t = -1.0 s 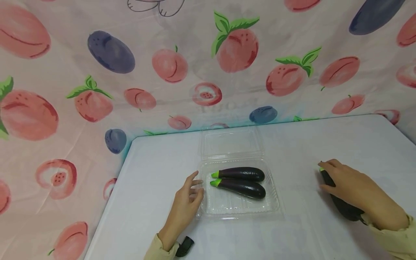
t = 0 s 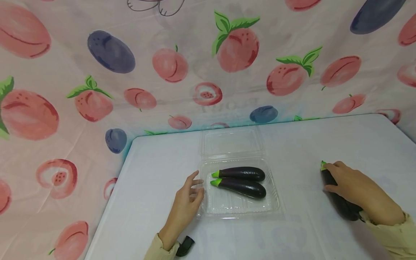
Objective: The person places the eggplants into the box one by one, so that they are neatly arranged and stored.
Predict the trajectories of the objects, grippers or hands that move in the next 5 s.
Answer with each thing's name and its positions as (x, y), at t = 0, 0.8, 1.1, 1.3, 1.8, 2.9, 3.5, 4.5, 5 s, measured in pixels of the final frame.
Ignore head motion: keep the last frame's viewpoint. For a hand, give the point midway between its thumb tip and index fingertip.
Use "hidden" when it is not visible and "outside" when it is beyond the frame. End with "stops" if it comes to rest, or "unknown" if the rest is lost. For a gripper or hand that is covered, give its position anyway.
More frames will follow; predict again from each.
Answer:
dark purple eggplant with green stem: (338, 193) (334, 186) (329, 182) (327, 181) (316, 175) (286, 171) (265, 170) (250, 179) (243, 183)
right hand: (327, 178) (325, 178) (320, 175) (318, 175) (307, 171) (276, 167) (257, 170) (243, 179) (238, 183)

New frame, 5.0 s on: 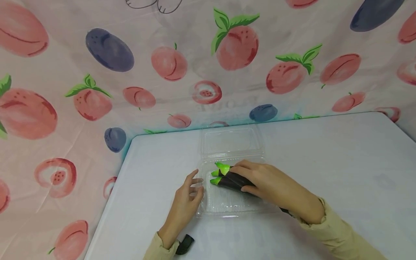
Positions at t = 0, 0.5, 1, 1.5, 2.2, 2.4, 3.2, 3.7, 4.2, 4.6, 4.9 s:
dark purple eggplant with green stem: (243, 181) (241, 188) (238, 191) (237, 194) (237, 198) stops
left hand: (202, 178) (203, 178) (202, 178) (203, 178) (203, 178) (203, 178) (203, 178) (203, 178) (199, 174) (198, 170) (196, 166)
right hand: (238, 181) (234, 189) (231, 192) (229, 195) (229, 198) (229, 199) (229, 199) (230, 195) (236, 183) (242, 171) (246, 165)

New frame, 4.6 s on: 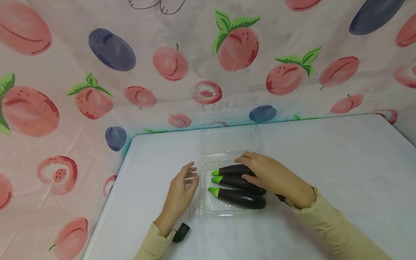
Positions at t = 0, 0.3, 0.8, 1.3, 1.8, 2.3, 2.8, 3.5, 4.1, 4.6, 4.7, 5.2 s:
left hand: (198, 169) (196, 166) (195, 157) (195, 151) (196, 148) (198, 147) (201, 150) stops
right hand: (241, 171) (246, 165) (253, 156) (257, 149) (261, 144) stops

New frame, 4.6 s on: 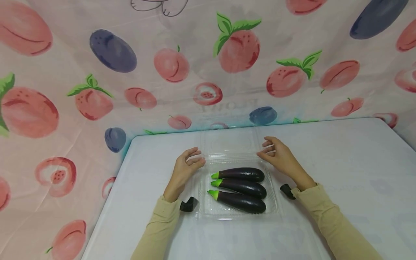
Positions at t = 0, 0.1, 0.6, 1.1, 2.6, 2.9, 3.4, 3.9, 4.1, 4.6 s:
left hand: (203, 154) (203, 155) (202, 155) (201, 155) (200, 159) (196, 154) (193, 149) (194, 153) (194, 155) (194, 158)
right hand: (261, 145) (262, 145) (263, 145) (263, 144) (265, 151) (265, 152) (264, 153) (267, 151) stops

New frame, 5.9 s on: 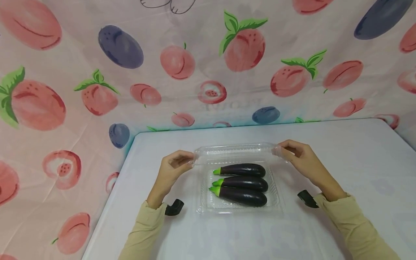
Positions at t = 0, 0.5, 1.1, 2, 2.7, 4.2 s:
left hand: (195, 160) (196, 164) (200, 171) (199, 181) (200, 196) (200, 197)
right hand: (276, 150) (275, 155) (273, 160) (272, 164) (273, 165) (279, 184)

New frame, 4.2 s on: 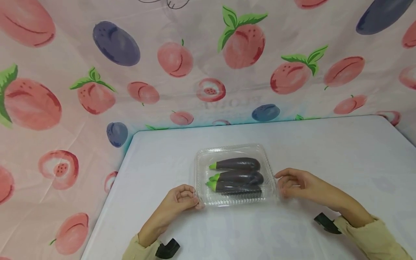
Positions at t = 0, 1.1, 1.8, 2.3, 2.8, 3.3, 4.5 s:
right hand: (279, 183) (278, 196) (280, 201) stops

